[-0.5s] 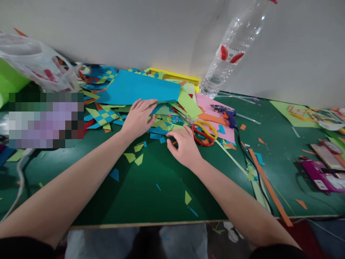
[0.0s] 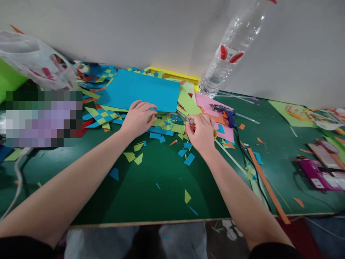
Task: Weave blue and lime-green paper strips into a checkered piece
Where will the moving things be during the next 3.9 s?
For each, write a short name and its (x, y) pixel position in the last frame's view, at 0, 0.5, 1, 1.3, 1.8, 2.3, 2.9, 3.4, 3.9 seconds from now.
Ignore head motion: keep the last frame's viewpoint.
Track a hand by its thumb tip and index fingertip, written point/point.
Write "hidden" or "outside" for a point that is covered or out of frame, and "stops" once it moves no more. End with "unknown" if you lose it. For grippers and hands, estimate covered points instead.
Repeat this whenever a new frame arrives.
blue paper sheet: (141, 91) (137, 88) (135, 86) (136, 88) (138, 91) (141, 83) (136, 78) (138, 79) (140, 80)
lime-green paper sheet: (160, 104) (157, 99) (153, 96) (154, 102) (154, 108) stops
left hand: (154, 115)/(160, 116) (152, 111)/(156, 99) (149, 108)/(150, 97) (144, 107)/(150, 104) (151, 108)/(147, 110) (142, 103)/(140, 86) (143, 100)/(134, 81) (144, 102)/(137, 84) (144, 105)/(139, 83)

